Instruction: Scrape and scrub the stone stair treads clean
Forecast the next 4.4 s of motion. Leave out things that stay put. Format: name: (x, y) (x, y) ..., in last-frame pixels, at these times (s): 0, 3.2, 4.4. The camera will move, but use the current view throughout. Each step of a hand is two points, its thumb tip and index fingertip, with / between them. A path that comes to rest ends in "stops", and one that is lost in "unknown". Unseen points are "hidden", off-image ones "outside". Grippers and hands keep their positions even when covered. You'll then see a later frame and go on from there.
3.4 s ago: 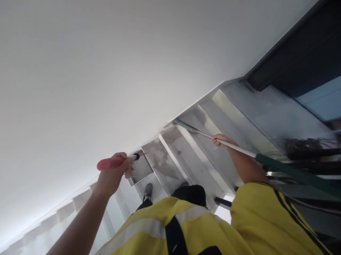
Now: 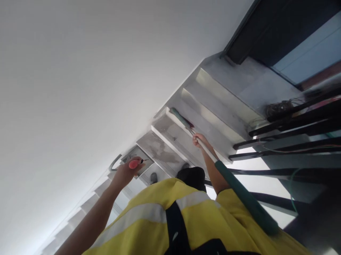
green-handled broom: hidden (244, 177) (251, 183)
metal dustpan with red grip: (136, 162) (169, 167) (160, 166)
hooked metal scraper bar: (113, 166) (148, 172) (140, 171)
left hand: (144, 164)/(141, 163) (178, 170)/(172, 168) (170, 173)/(165, 171)

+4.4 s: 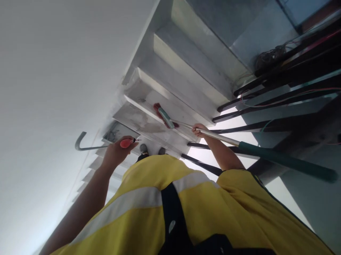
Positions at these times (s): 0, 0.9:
green-handled broom: (224, 139) (203, 141)
metal dustpan with red grip: (121, 139) (104, 144)
hooked metal scraper bar: (90, 148) (72, 152)
left hand: (136, 144)/(131, 142) (118, 147)/(114, 147)
right hand: (192, 128)/(195, 128) (177, 131)/(178, 130)

